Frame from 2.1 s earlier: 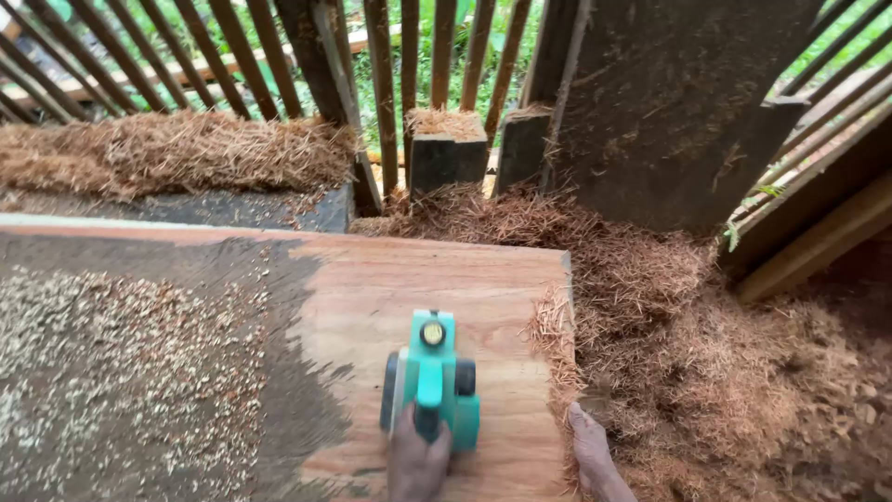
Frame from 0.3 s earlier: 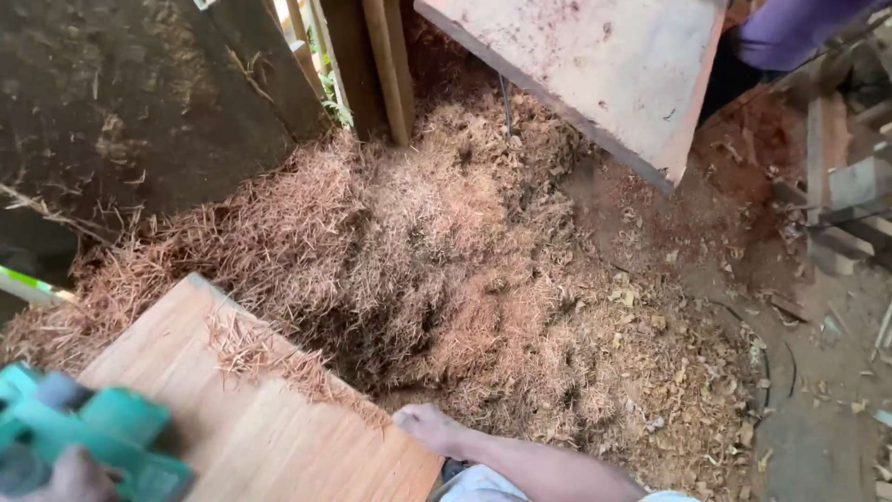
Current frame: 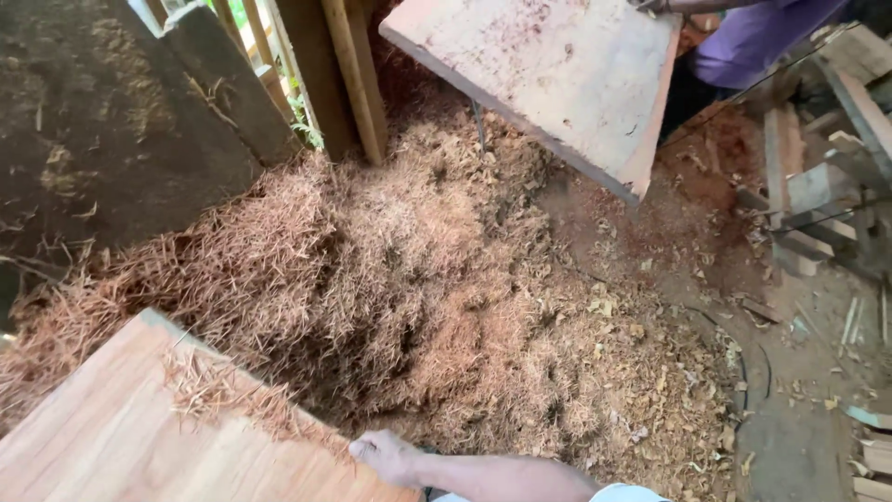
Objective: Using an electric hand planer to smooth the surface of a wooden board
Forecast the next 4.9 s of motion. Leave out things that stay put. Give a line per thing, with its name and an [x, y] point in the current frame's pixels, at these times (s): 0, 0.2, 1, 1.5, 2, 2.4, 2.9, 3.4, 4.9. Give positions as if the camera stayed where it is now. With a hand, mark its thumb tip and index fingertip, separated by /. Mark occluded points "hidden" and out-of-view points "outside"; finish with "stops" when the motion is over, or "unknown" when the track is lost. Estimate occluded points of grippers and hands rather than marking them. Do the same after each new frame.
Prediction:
right hand: [347, 446]/[363, 462] [348, 445]/[368, 463] [367, 441]/[361, 444] [358, 421]/[364, 409] outside outside outside outside outside

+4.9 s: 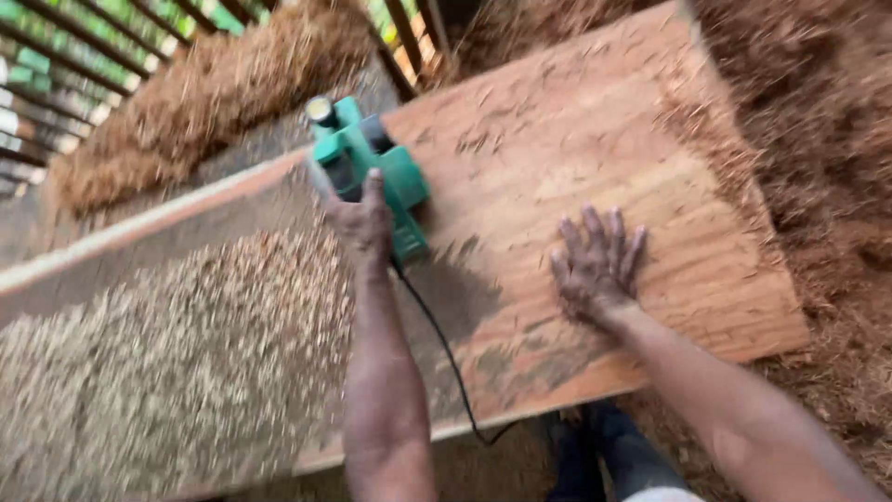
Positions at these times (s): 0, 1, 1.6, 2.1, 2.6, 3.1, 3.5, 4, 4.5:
teal electric hand planer: [365, 176] [442, 281] [370, 121] [455, 284] [534, 407] [452, 236] [400, 124] [417, 237] [505, 455]
left hand: [372, 169]/[335, 168] [462, 307]/[451, 307] [381, 119]/[368, 120] [483, 312]/[465, 310] [575, 458]/[555, 449] [481, 256]/[468, 254] [423, 121]/[413, 130] [418, 237]/[435, 252] outside/[515, 491]

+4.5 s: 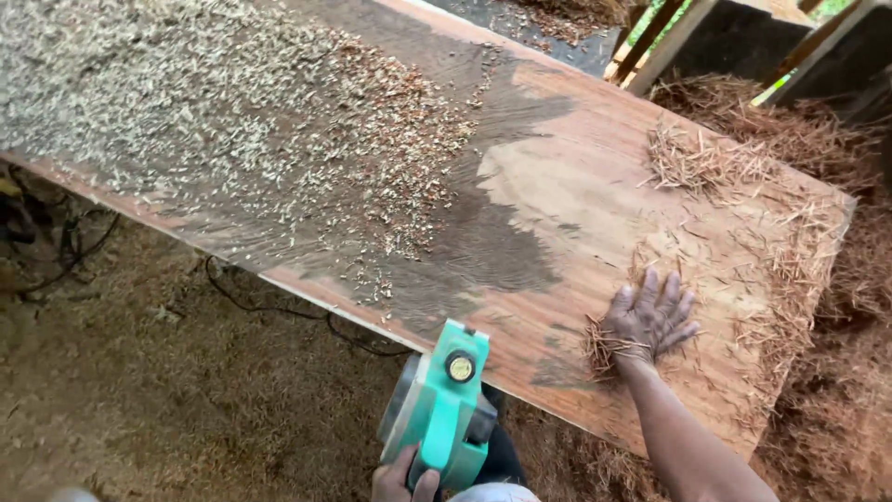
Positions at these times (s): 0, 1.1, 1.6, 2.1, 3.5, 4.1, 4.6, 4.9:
teal electric hand planer: [443, 410] [571, 89] [555, 144] hidden [569, 100] [399, 389] [456, 198] [490, 95]
left hand: [433, 466]/[424, 444] [579, 59]/[559, 106] [550, 136]/[540, 135] unknown

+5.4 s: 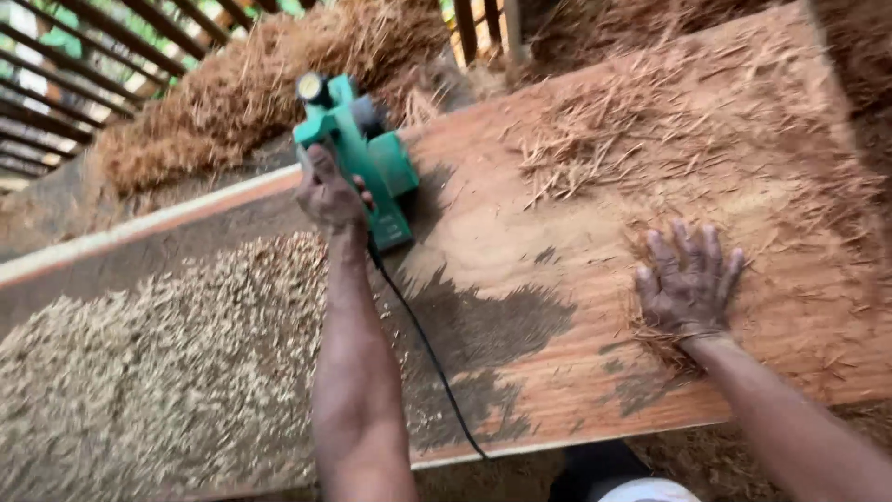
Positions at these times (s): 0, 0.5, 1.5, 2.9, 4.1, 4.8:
teal electric hand planer: [354, 158] [381, 315] [364, 203] [417, 262] [455, 372] [482, 397]
left hand: [311, 147]/[327, 139] [359, 336]/[378, 321] [326, 198]/[353, 225] [381, 270]/[411, 296] [441, 418]/[461, 426] [469, 453]/[487, 447]
right hand: [643, 269]/[655, 226] [646, 267]/[655, 225] [591, 279]/[636, 238] stops

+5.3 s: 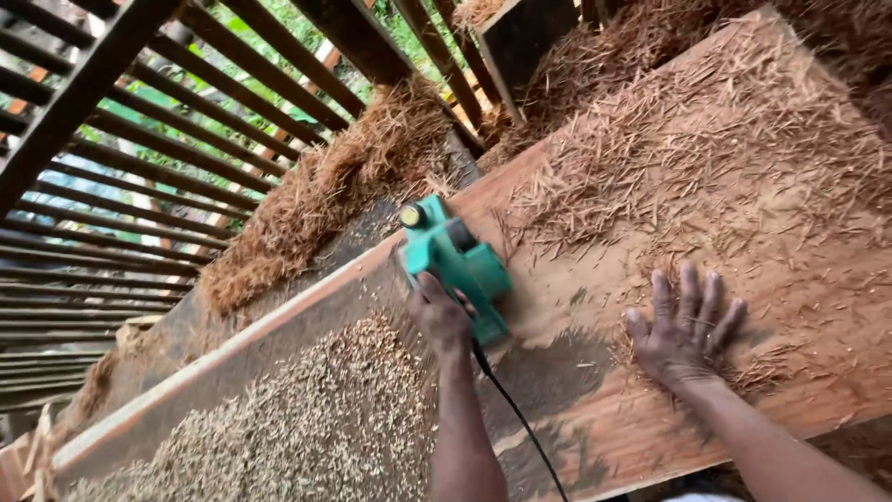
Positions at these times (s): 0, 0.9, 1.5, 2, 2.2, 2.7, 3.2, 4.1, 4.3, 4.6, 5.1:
teal electric hand planer: [452, 271] [540, 427] [580, 471] [484, 300] [454, 255] [451, 272] outside [463, 330] [434, 280] [407, 224] [486, 367]
left hand: [421, 276]/[449, 292] [539, 462]/[570, 483] outside [474, 314]/[502, 331] [436, 259]/[463, 276] [437, 282]/[455, 287] outside [440, 356]/[471, 366] [405, 294]/[437, 305] [369, 228]/[403, 236] [470, 400]/[511, 412]

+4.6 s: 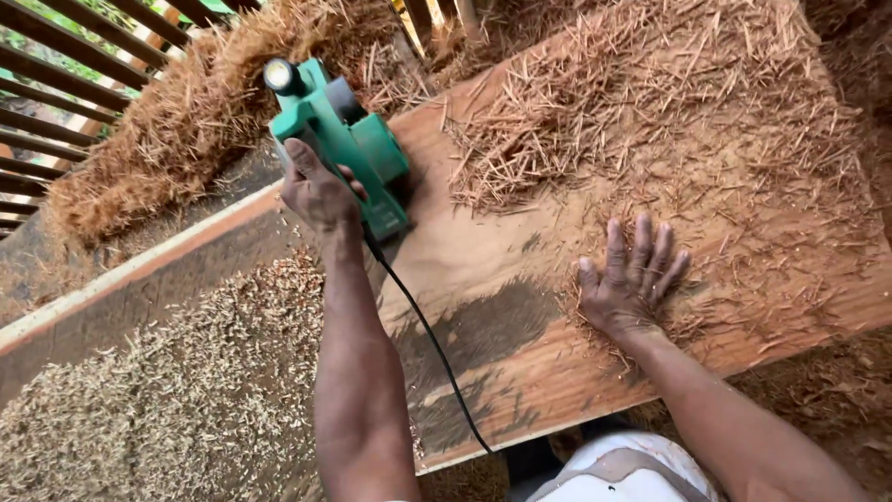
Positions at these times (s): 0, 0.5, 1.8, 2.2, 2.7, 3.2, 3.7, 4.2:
teal electric hand planer: [339, 145] [429, 320] [396, 236] [350, 147] [431, 282] [554, 479] [460, 320] [395, 193]
left hand: [287, 145]/[334, 161] [409, 356]/[452, 368] [369, 250]/[406, 264] [308, 143]/[353, 165] [426, 303]/[452, 316] outside [450, 342]/[478, 356] [365, 192]/[403, 213]

